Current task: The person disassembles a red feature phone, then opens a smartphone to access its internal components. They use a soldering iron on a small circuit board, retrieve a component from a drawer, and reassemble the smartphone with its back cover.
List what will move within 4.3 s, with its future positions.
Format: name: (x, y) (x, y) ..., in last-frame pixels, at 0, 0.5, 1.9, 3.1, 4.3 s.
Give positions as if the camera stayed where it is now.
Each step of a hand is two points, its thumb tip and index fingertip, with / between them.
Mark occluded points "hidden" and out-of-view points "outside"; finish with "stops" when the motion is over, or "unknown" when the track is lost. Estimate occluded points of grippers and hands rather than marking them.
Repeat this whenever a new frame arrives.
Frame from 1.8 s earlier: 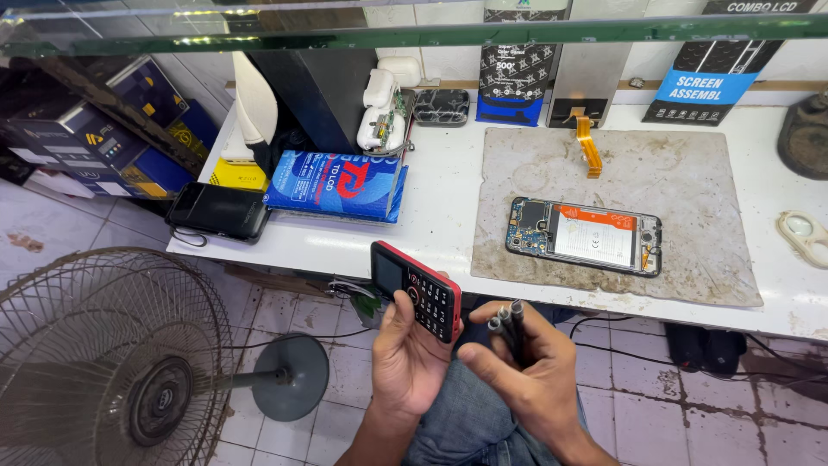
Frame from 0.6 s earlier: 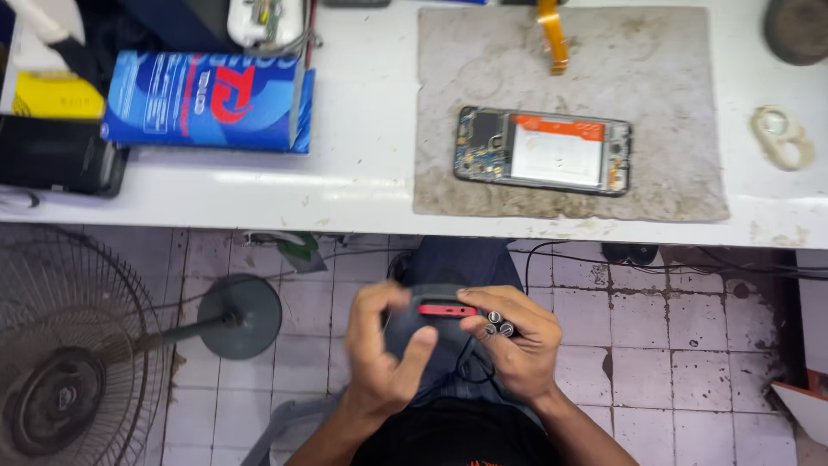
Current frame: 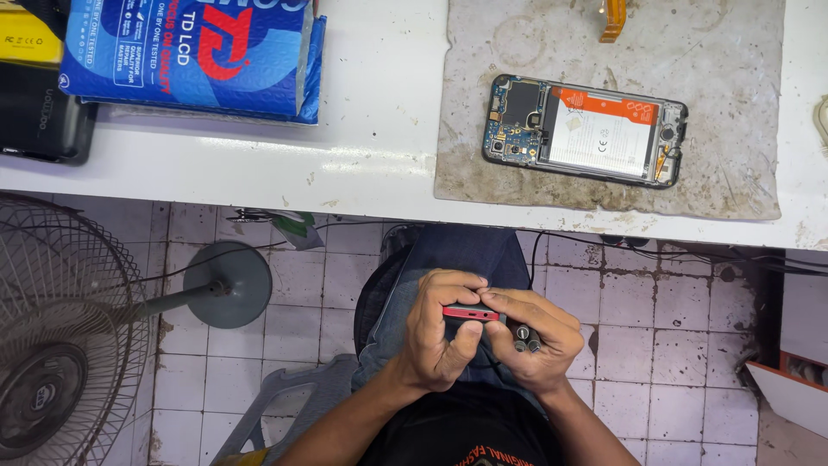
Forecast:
red and black feature phone: (471, 313) (485, 307) (497, 280) (471, 292) (483, 294)
black multi-plug charging cable: (525, 339) (537, 333) (558, 273) (557, 304) (557, 331)
left hand: (477, 324)/(470, 297) (485, 335)/(478, 286) (476, 308)/(485, 242) (454, 331)/(463, 265) (459, 327)/(474, 271)
right hand: (488, 319)/(491, 297) (504, 321)/(504, 295) (537, 286)/(530, 276) (555, 315)/(542, 303) (564, 336)/(554, 312)

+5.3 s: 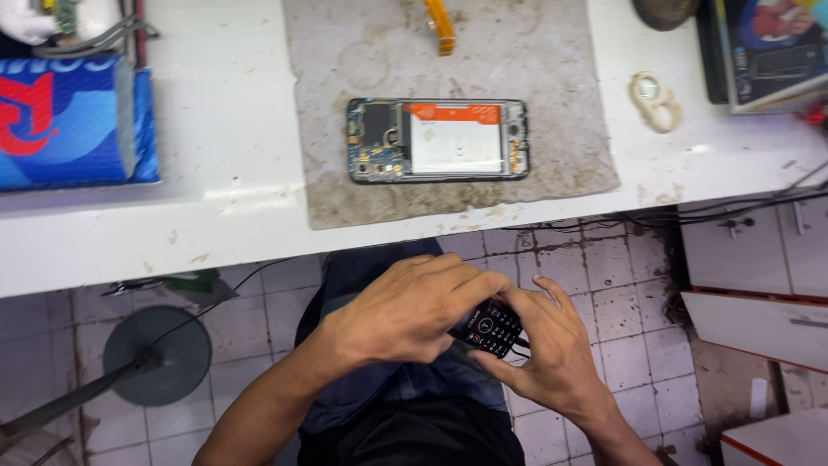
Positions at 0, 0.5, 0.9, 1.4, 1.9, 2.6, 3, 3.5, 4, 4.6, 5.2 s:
red and black feature phone: (484, 324) (732, 286) outside outside outside outside stops
black multi-plug charging cable: (521, 347) (786, 419) outside outside outside hidden hidden hidden hidden hidden hidden
black and blue screen assembly sleeve: hidden outside outside outside outside outside outside outside outside outside (469, 144)
left hand: (457, 328)/(504, 281) (485, 329)/(503, 270) (450, 302)/(459, 260) (436, 270)/(451, 259) (438, 266)/(452, 258) (409, 312)/(421, 291) (397, 192)/(370, 79) (397, 199)/(366, 82) (403, 219)/(377, 76) (408, 186)/(341, 40) (491, 187)/(494, 18)
right hand: (475, 355)/(501, 286) (688, 319)/(800, 310) outside outside outside (646, 194)/(684, 168) (489, 191)/(505, 78) (489, 204)/(492, 104) (509, 194)/(508, 80) outside (607, 224)/(649, 192)

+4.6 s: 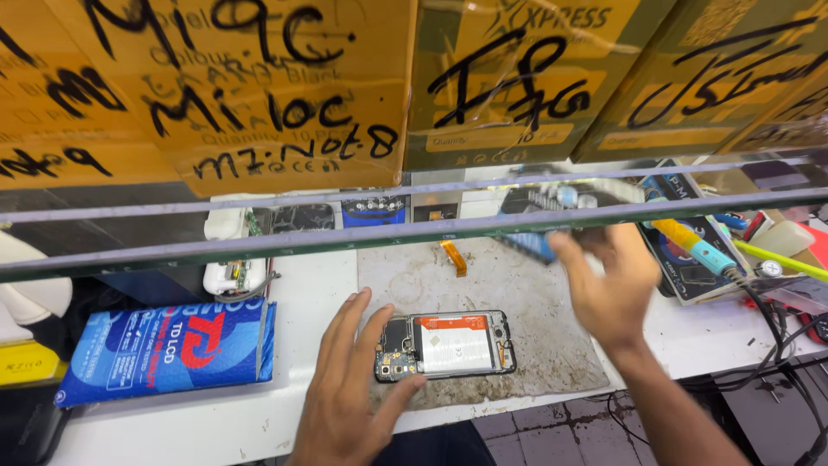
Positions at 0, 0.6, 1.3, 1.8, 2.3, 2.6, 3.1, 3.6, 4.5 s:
black and blue screen assembly sleeve: (559, 210) (463, 357) (419, 285) (508, 165) (528, 172) (539, 176) (534, 200) stops
replacement phone screen with flex cable: hidden hidden (670, 327) (710, 360) (597, 330) (596, 336) (600, 347) (532, 342) (550, 338)
left hand: (428, 384)/(389, 305) (482, 384)/(463, 308) (419, 295)/(449, 240) (602, 197)/(546, 172) (513, 225)/(521, 196) (533, 183)/(509, 189) (570, 355)/(565, 326) (514, 393)/(527, 269) (414, 336)/(423, 326)
right hand: (560, 240)/(580, 227) (546, 408)/(556, 389) (768, 361)/(748, 371) (812, 416)/(789, 416) (693, 352)/(674, 354) (688, 359)/(671, 357) (681, 361)/(669, 357) (550, 407)/(541, 329) (564, 383)/(534, 321)

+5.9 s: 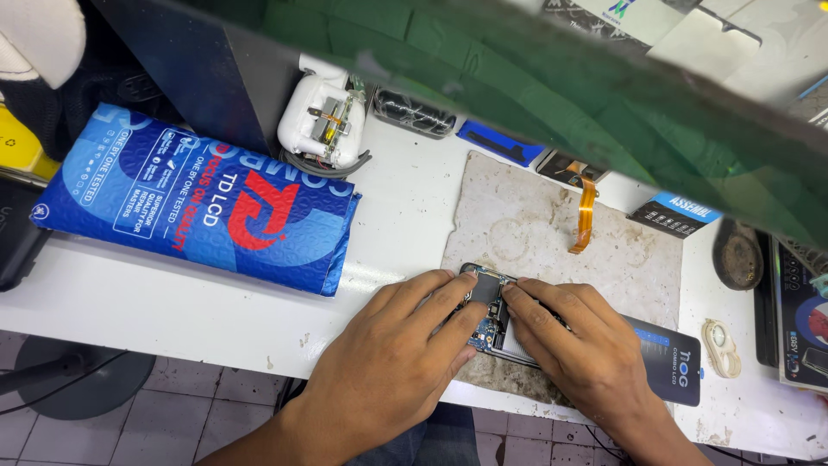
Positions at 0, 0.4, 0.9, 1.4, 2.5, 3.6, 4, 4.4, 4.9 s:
left hand: (469, 357)/(479, 308) (470, 354)/(479, 306) (463, 350)/(475, 307) (467, 351)/(475, 304) (486, 369)/(493, 318) (482, 382)/(484, 318) (480, 376)/(502, 324) (476, 367)/(495, 322) (482, 360)/(502, 317)
right hand: (516, 318)/(511, 287) (511, 314)/(515, 289) (516, 317)/(509, 286) (515, 322)/(507, 289) (524, 367)/(525, 335) (512, 379)/(511, 350) (492, 415)/(521, 373) (490, 424)/(526, 376) (497, 415)/(532, 370)

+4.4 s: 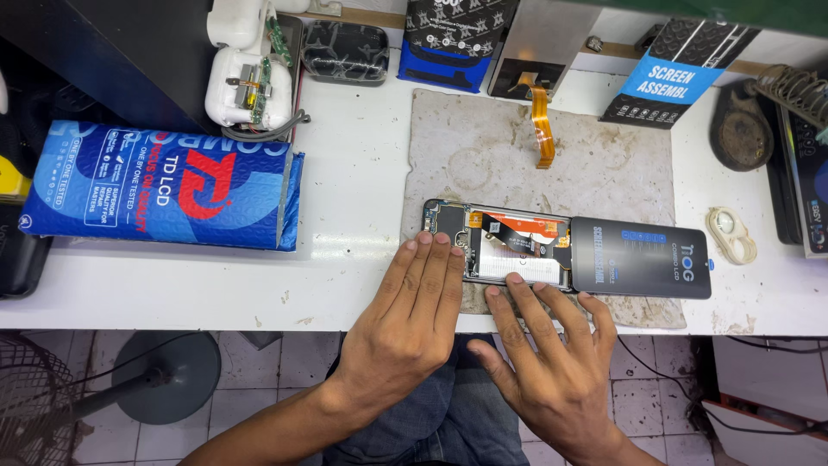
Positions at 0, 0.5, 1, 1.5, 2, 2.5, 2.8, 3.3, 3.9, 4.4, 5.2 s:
left hand: (441, 296)/(449, 250) (445, 288)/(455, 245) (433, 284)/(442, 254) (398, 286)/(403, 268) (404, 287)/(409, 265) (408, 288)/(414, 264) (408, 288)/(413, 262) (410, 288)/(417, 261) (416, 293)/(423, 261) (416, 296)/(422, 264) (439, 336)/(444, 260)
right hand: (471, 348)/(495, 297) (477, 339)/(502, 291) (493, 342)/(512, 300) (523, 338)/(516, 303) (512, 337)/(514, 300) (509, 329)/(513, 299) (507, 327)/(512, 298) (507, 330)/(513, 298) (509, 332)/(516, 300) (629, 321)/(648, 304) (699, 309)/(756, 221)

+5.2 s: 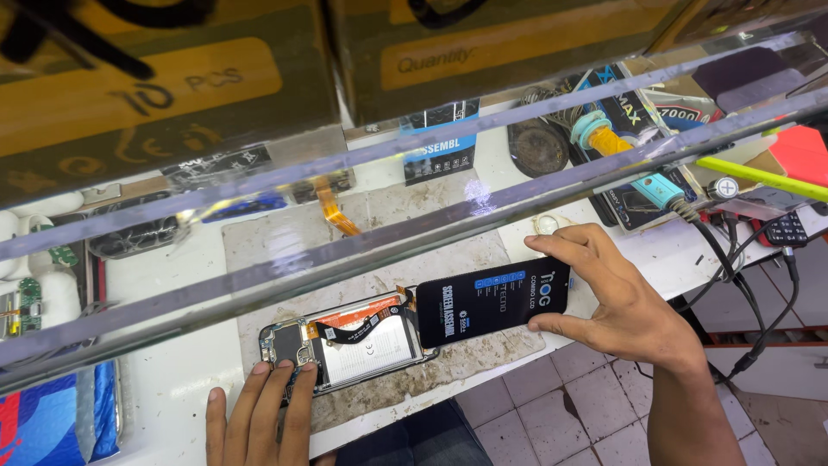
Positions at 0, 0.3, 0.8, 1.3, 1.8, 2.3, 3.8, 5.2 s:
opened smartphone with orange and white battery: (349, 344) (349, 344) (349, 344) (349, 344) (361, 344) (374, 344) (375, 341) (392, 336)
replacement phone screen with flex cable: (493, 302) (487, 302) (476, 306) (395, 335) (353, 348) (350, 357) (354, 354) (356, 358)
left hand: (344, 448)/(309, 378) (351, 447)/(308, 374) outside/(307, 371) (362, 461)/(268, 353) (326, 436)/(249, 337) (313, 428)/(269, 329) (320, 419)/(273, 336) (308, 443)/(247, 343)
right hand: (532, 331)/(528, 244) (533, 333)/(521, 255) (521, 345)/(506, 256) (442, 385)/(425, 282) (401, 399)/(386, 300) (391, 389)/(375, 325) (399, 390)/(384, 310) (406, 392)/(389, 303)

